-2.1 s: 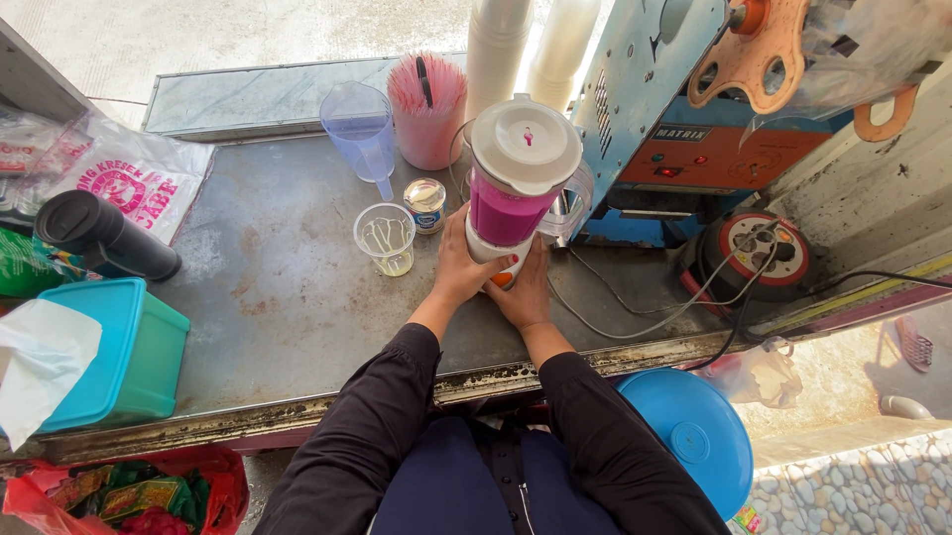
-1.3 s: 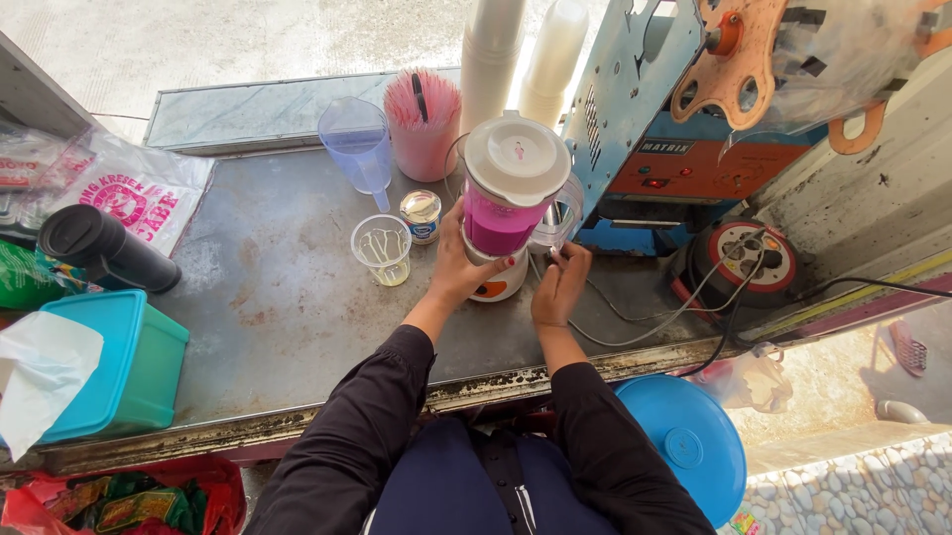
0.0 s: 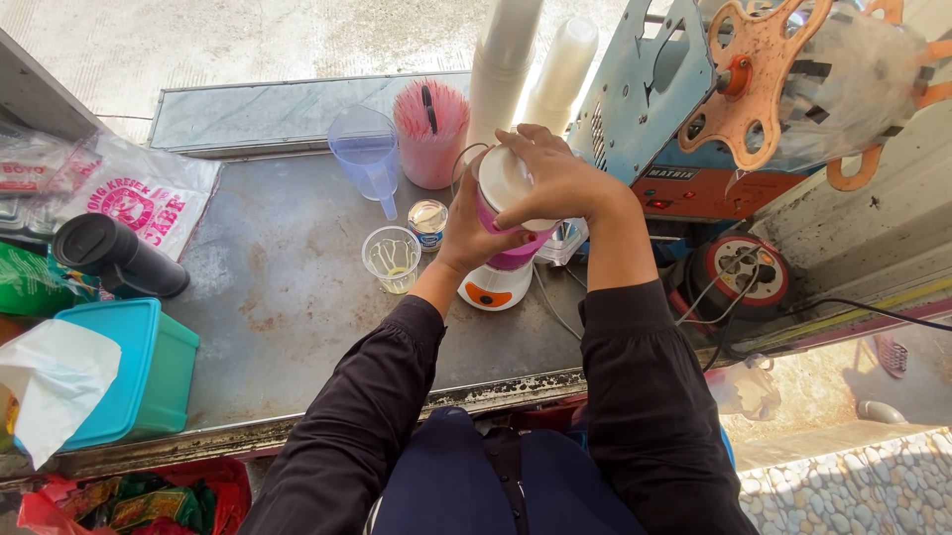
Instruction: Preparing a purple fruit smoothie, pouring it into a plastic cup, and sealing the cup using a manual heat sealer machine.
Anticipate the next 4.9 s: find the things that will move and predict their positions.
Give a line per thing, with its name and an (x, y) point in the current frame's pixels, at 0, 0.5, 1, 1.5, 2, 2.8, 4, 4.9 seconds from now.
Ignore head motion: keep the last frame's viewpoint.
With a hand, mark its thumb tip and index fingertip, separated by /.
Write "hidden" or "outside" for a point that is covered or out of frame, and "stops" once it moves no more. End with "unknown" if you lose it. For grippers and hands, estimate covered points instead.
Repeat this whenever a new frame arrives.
white blender lid: (518, 181) (530, 173) (548, 150) (553, 150) (564, 107) (355, 172) (290, 249) (296, 249)
left hand: (533, 238)/(494, 150) (536, 235)/(489, 151) (537, 245)/(492, 151) (533, 240)/(489, 150) (494, 223)/(475, 143) (378, 225)/(299, 167) (230, 249)/(253, 249) (294, 189)/(310, 178)
right hand: (505, 226)/(505, 134) (510, 199)/(507, 125) (543, 146)/(535, 97) (558, 145)/(545, 98) (594, 97)/(566, 67) (412, 154)/(355, 141) (310, 215)/(349, 224) (351, 180)/(350, 169)

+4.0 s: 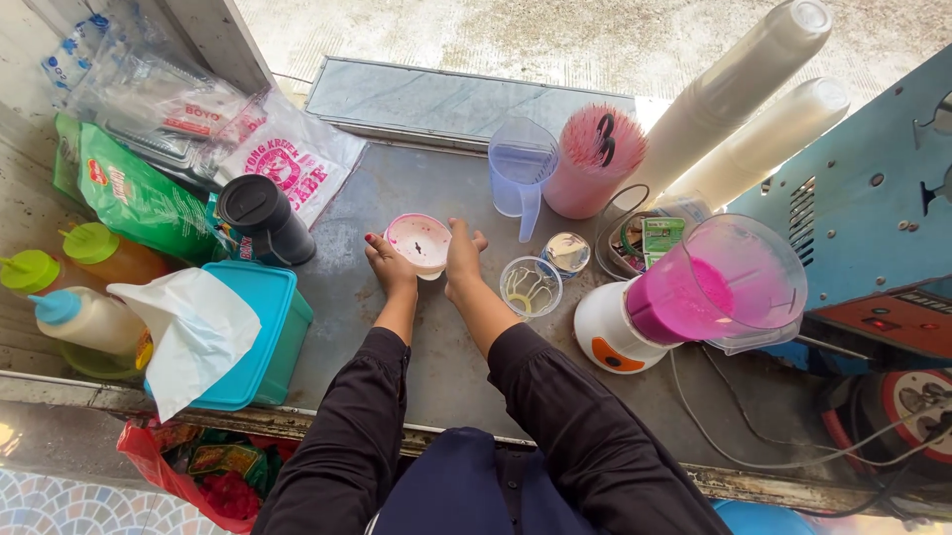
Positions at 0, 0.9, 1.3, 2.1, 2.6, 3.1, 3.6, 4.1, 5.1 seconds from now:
clear plastic cup: (530, 288) (530, 288) (530, 288) (530, 288) (530, 288) (530, 288) (532, 290) (604, 272) (747, 214)
left hand: (367, 236)/(381, 236) (454, 196)/(469, 187) (534, 201)/(546, 191) (635, 233)/(654, 229) (647, 237)/(653, 225) (648, 253)/(655, 245) (539, 328)/(525, 245) (628, 299)/(578, 219) (734, 258)/(687, 213)
right hand: (452, 220)/(480, 232) (515, 199)/(514, 186) (579, 209)/(580, 194) (871, 226)/(862, 216) (804, 271)/(773, 295) (807, 290)/(780, 315) (804, 295)/(769, 311) (804, 295)/(770, 313) (802, 293)/(770, 305)

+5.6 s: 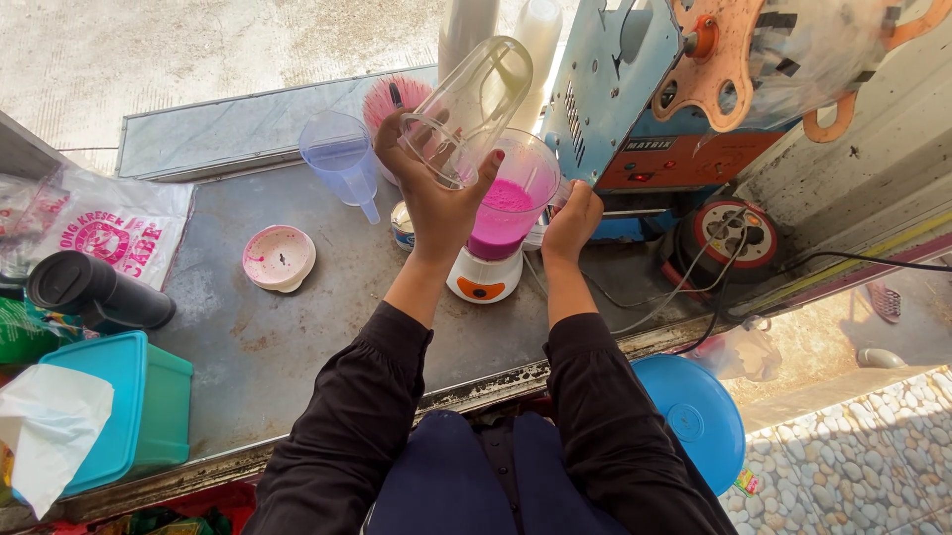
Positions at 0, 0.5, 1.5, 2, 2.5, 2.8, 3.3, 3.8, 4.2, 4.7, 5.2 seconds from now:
clear blender jar with handle: (509, 195) (505, 195) (501, 198) (502, 196) (500, 198) (502, 199) (501, 199) (501, 197) (499, 193) (494, 160) (449, 158)
clear plastic cup: (467, 111) (473, 115) (479, 74) (479, 87) (478, 75) (483, 68) (481, 67) (429, 90) (372, 138) (392, 216) (377, 228)
left hand: (500, 157)/(404, 110) (490, 145)/(448, 83) (487, 130)/(541, 108) (493, 126)/(470, 95) (500, 124)/(443, 127) (509, 111)/(446, 121) (508, 107)/(455, 120) (479, 117)/(372, 73) (419, 163)/(333, 119) (431, 239)/(382, 189) (418, 257)/(378, 198)
right hand: (586, 180)/(565, 201) (587, 180)/(569, 204) (582, 182)/(562, 206) (580, 182)/(560, 205) (580, 183)/(560, 206) (581, 184)/(558, 200) (582, 183)/(558, 203) (581, 182)/(559, 203) (568, 168)/(562, 190) (569, 115)/(565, 142) (491, 78)/(512, 113)

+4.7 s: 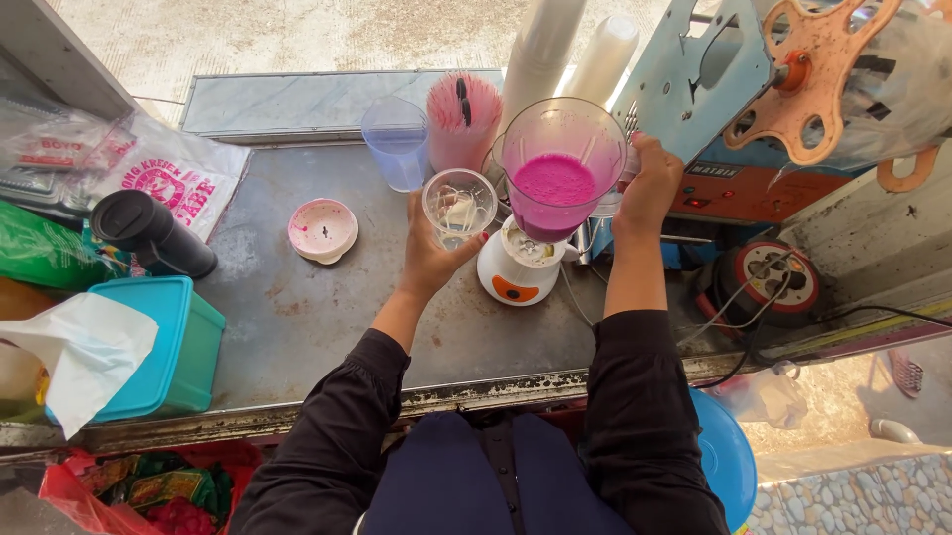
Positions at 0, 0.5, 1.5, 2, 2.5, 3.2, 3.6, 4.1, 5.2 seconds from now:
clear blender jar with handle: (559, 169) (519, 161) (510, 161) stops
clear plastic cup: (460, 208) (450, 219) (445, 225) stops
left hand: (486, 237)/(447, 181) (472, 252)/(443, 189) (468, 257)/(439, 194) (471, 259)/(438, 196) (473, 262)/(439, 196) stops
right hand: (643, 136)/(634, 161) (575, 89)/(590, 126) (537, 88)/(559, 118) (525, 93)/(537, 105) (527, 92)/(542, 112) (523, 91)/(542, 115) (525, 89)/(546, 116) (524, 88)/(543, 113) (519, 84)/(548, 112)

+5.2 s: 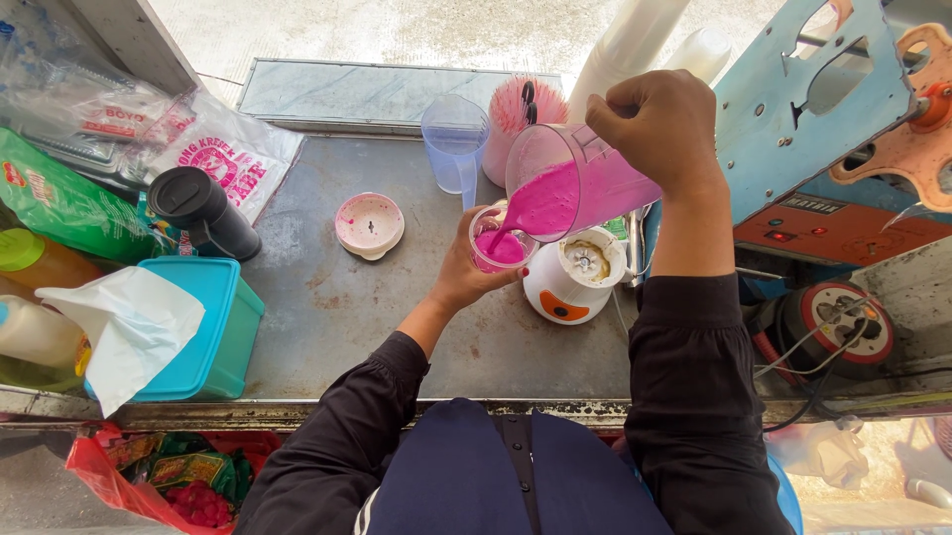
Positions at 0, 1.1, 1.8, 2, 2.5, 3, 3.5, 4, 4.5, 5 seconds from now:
clear blender jar with handle: (576, 178) (577, 179) (573, 194) (575, 202) (578, 205) (581, 200) (583, 193) (580, 190) (576, 182) (575, 178)
right hand: (597, 99)/(623, 131) (587, 103)/(627, 133) (578, 116)/(624, 142) (576, 119)/(620, 143) (575, 130)/(616, 153) (577, 123)/(622, 149) (577, 120)/(632, 145) (580, 123)/(628, 146) (558, 133)/(603, 151) (534, 150)/(575, 157)

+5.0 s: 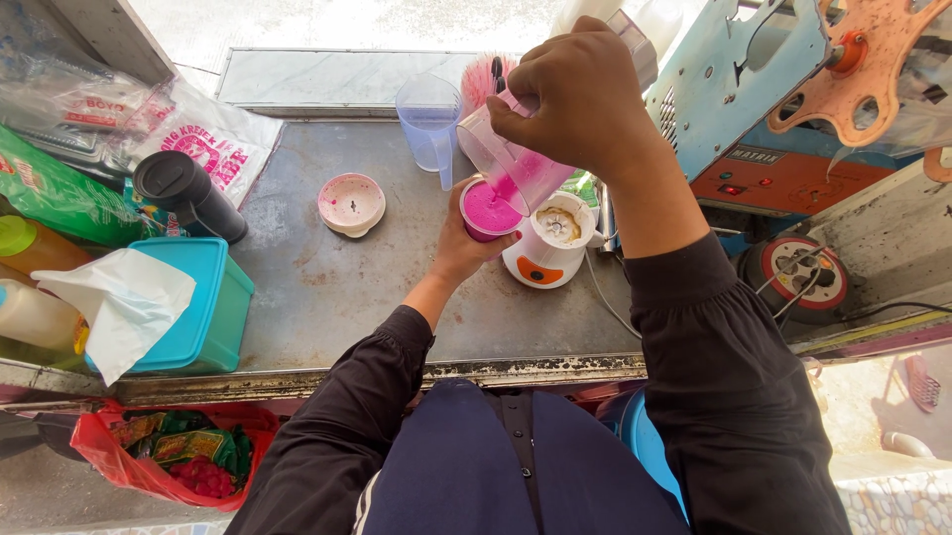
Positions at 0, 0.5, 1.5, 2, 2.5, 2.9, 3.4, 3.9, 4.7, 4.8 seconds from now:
clear blender jar with handle: (541, 131) (544, 128) (551, 128) (554, 130) (558, 128) (567, 152) (579, 148) (523, 119) (420, 187) (413, 189)
clear plastic cup: (491, 210) (493, 208) (494, 206) (494, 205) (494, 203) (494, 204) (500, 201) (438, 200) (377, 236) (382, 236)
left hand: (520, 240)/(484, 181) (522, 238)/(487, 180) (524, 233)/(490, 180) (523, 232)/(487, 180) (524, 231)/(490, 178) (524, 228)/(490, 176) (530, 227)/(493, 174) (473, 223)/(422, 175) (416, 254)/(359, 214) (420, 254)/(363, 213)
right hand: (502, 105)/(541, 111) (487, 113)/(536, 116) (490, 115)/(531, 116) (498, 115)/(538, 116) (502, 111)/(546, 115) (604, 93)/(634, 133) (656, 104)/(656, 149) (602, 104)/(600, 145) (480, 187)/(469, 213) (478, 188)/(461, 208)

